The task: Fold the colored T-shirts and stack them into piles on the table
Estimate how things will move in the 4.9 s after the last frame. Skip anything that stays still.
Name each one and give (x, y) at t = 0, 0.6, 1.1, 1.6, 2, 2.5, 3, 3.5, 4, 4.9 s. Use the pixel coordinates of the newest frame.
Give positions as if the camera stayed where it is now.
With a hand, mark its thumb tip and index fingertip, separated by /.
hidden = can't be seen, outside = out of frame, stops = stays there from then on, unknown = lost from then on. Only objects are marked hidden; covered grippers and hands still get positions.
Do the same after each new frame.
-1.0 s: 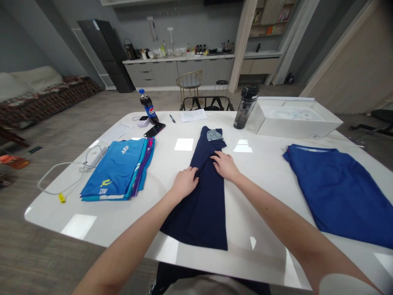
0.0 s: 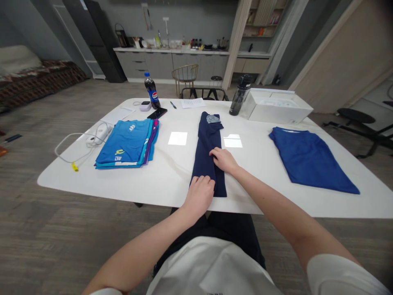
dark navy T-shirt: (207, 156) (210, 151) (209, 154) (209, 154) (209, 156) (212, 155) (212, 155) (219, 159) (211, 137) (209, 143)
left hand: (211, 189)/(212, 187) (212, 175)/(214, 173) (215, 130)/(214, 129) (216, 132)/(214, 127) (214, 140)/(213, 133) (205, 147)/(210, 147) (192, 182)/(201, 183) (207, 192)/(214, 197) (198, 118)/(195, 118) (204, 133)/(200, 130)
right hand: (214, 157)/(209, 156) (220, 131)/(224, 131) (218, 123)/(219, 124) (220, 118)/(219, 116) (214, 138)/(211, 135) (226, 165)/(219, 162) (227, 188)/(222, 190) (242, 193)/(237, 197) (222, 120)/(223, 121) (210, 132)/(215, 134)

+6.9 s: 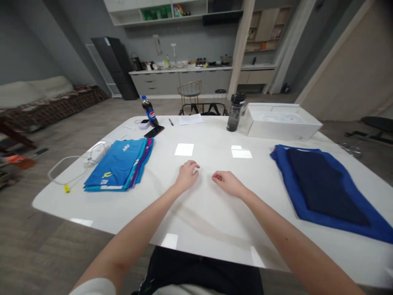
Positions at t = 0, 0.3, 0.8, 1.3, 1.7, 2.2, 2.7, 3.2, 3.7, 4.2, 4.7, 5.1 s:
blue Yantai Marathon T-shirt: (117, 164) (113, 165) (116, 163) (114, 164) (112, 158) (193, 183) (210, 180) (212, 177) (210, 183) (209, 186) (206, 189) (205, 187)
left hand: (195, 171)/(199, 168) (127, 159)/(126, 153) (119, 159)/(118, 159) (114, 159)/(118, 159) (135, 162)/(138, 163) (179, 174)/(173, 166) (211, 151)/(209, 146) (218, 140)/(218, 137) (219, 154)/(220, 154) (222, 143)/(223, 143) (184, 145)/(184, 139) (195, 155)/(193, 157)
right hand: (214, 179)/(212, 181) (174, 175)/(173, 177) (140, 174)/(139, 174) (153, 177)/(152, 177) (162, 174)/(161, 173) (198, 182)/(200, 173) (227, 199)/(225, 200) (219, 221)/(217, 223) (217, 211)/(216, 210) (218, 191)/(218, 195) (210, 151)/(209, 150) (199, 151)/(197, 151)

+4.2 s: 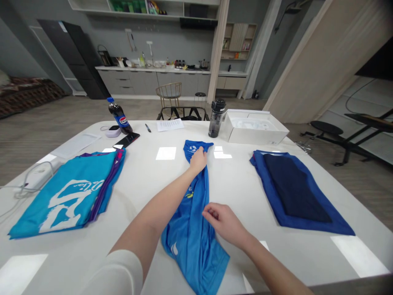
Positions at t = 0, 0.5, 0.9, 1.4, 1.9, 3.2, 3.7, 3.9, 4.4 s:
blue Yantai Marathon T-shirt: (194, 205) (191, 206) (190, 205) (187, 196) (186, 197) (191, 191) (191, 187) stops
left hand: (205, 152)/(206, 152) (164, 157)/(164, 150) (176, 169)/(175, 171) (179, 150)/(179, 150) (153, 154)/(153, 147) (174, 158)/(170, 151) (171, 155)/(164, 149) (173, 152)/(168, 147) (179, 152)/(180, 148)
right hand: (204, 212)/(204, 216) (193, 162)/(192, 160) (181, 162)/(179, 162) (181, 144)/(185, 149) (200, 149)/(201, 148) (213, 149)/(216, 149) (216, 146)/(219, 143) (199, 151)/(202, 147) (199, 148)/(203, 142)

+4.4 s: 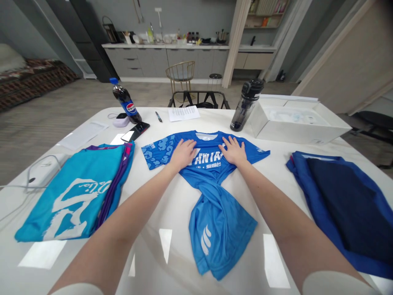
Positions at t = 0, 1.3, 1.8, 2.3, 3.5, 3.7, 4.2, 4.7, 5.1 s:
blue Yantai Marathon T-shirt: (211, 188) (201, 221) (194, 228) (213, 239) (216, 225) (216, 229) (216, 213) (220, 207) (223, 198)
left hand: (196, 149)/(197, 144) outside/(177, 292) outside outside (196, 216)/(187, 193) (206, 202)/(201, 181) (220, 156)/(218, 151) (225, 137)/(224, 135) (224, 131)/(224, 130)
right hand: (220, 144)/(224, 137) (226, 269)/(214, 258) (235, 289)/(232, 281) outside (259, 226)/(261, 206) (251, 196)/(252, 183) (279, 168)/(285, 173) (270, 155)/(274, 157) (263, 126)/(271, 133)

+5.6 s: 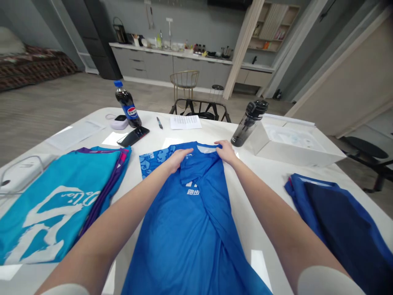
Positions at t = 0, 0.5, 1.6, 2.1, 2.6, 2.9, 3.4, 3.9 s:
blue Yantai Marathon T-shirt: (190, 221) (192, 219) (193, 249) (196, 272) (186, 280) (188, 282) (189, 283) (191, 266)
left hand: (194, 149)/(191, 153) (182, 148)/(183, 148) (204, 218)/(213, 215) (210, 239)/(214, 235) outside outside outside (177, 274)/(182, 261)
right hand: (218, 147)/(214, 143) (218, 143)/(218, 144) (231, 255)/(234, 244) outside outside outside outside outside

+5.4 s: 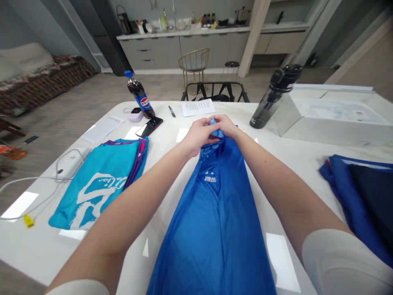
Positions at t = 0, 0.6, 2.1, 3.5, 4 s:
blue Yantai Marathon T-shirt: (212, 213) (218, 218) (223, 245) (230, 258) (238, 267)
left hand: (224, 124)/(217, 127) (231, 167)/(226, 159) (208, 238)/(203, 222) outside outside
right hand: (209, 125)/(208, 123) (235, 153)/(238, 152) (229, 214)/(226, 201) (226, 253)/(218, 248) (229, 282)/(220, 259)

